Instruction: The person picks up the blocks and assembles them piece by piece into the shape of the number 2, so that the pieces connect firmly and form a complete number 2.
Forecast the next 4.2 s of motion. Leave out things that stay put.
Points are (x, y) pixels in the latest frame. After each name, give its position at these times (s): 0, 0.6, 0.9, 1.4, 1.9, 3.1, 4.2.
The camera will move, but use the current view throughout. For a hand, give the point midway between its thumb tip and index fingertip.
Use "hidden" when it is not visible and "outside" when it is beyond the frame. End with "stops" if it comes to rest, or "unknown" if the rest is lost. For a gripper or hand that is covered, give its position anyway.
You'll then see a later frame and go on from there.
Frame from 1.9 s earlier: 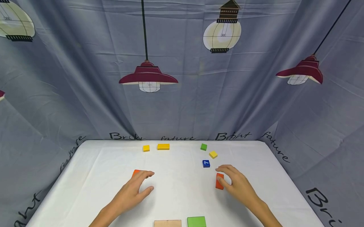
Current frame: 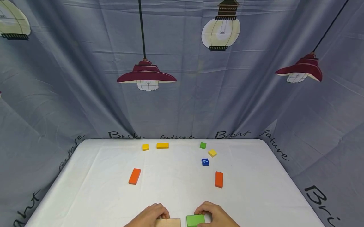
plain wooden rectangular block: (168, 223) (167, 215) (168, 208) (169, 197) (170, 194) stops
green rectangular block: (196, 221) (195, 221) (195, 220) (196, 221) (196, 221) (192, 195) (188, 193)
left hand: outside (168, 219) (169, 211) (170, 200) (171, 197) stops
right hand: (199, 222) (199, 223) (199, 223) (198, 223) (198, 223) (194, 197) (188, 196)

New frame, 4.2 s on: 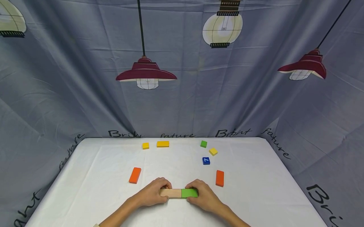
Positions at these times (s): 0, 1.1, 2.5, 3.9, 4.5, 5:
orange rectangular block: (135, 175) (135, 175) (136, 175) (160, 176) (169, 179) (173, 180)
left hand: (172, 196) (163, 185) (139, 176) (165, 177) (173, 180) (177, 182)

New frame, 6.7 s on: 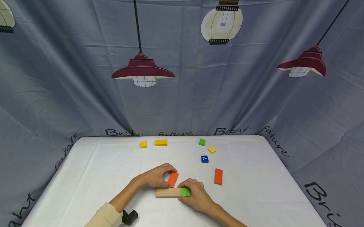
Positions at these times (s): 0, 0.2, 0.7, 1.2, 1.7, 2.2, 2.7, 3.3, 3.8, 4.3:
left hand: (177, 181) (178, 180) (176, 176) (176, 183) (175, 190) stops
right hand: (181, 194) (181, 194) (181, 195) (181, 195) (181, 195) (181, 194) (181, 194) (185, 187) (205, 179) (220, 177)

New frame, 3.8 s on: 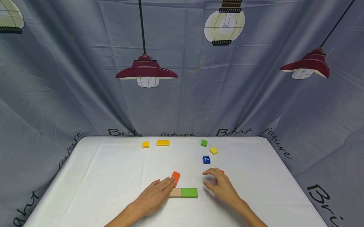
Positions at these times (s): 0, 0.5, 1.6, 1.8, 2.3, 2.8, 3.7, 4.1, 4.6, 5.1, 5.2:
orange rectangular block: (222, 173) (222, 173) (220, 177) (219, 177) (212, 173) (201, 169) (187, 168) (183, 167) stops
right hand: (207, 180) (221, 178) (224, 179) (223, 179) (216, 174) (205, 171) (191, 168) (187, 168) stops

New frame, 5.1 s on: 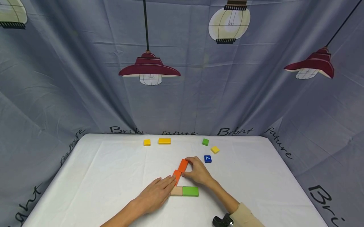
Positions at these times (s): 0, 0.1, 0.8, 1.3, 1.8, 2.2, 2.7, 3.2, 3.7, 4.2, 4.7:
right hand: (187, 167) (187, 168) (187, 167) (186, 166) (186, 167) (187, 166) (194, 162) (207, 159) (212, 160) stops

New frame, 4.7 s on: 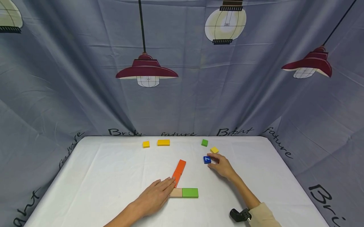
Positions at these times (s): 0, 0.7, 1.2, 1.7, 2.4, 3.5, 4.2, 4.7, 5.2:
blue square block with a white 7: (207, 160) (206, 160) (203, 158) (196, 156) (190, 154) (184, 157) stops
right hand: (212, 160) (211, 161) (208, 159) (200, 157) (194, 155) (189, 158) (189, 158) (196, 155) (212, 150)

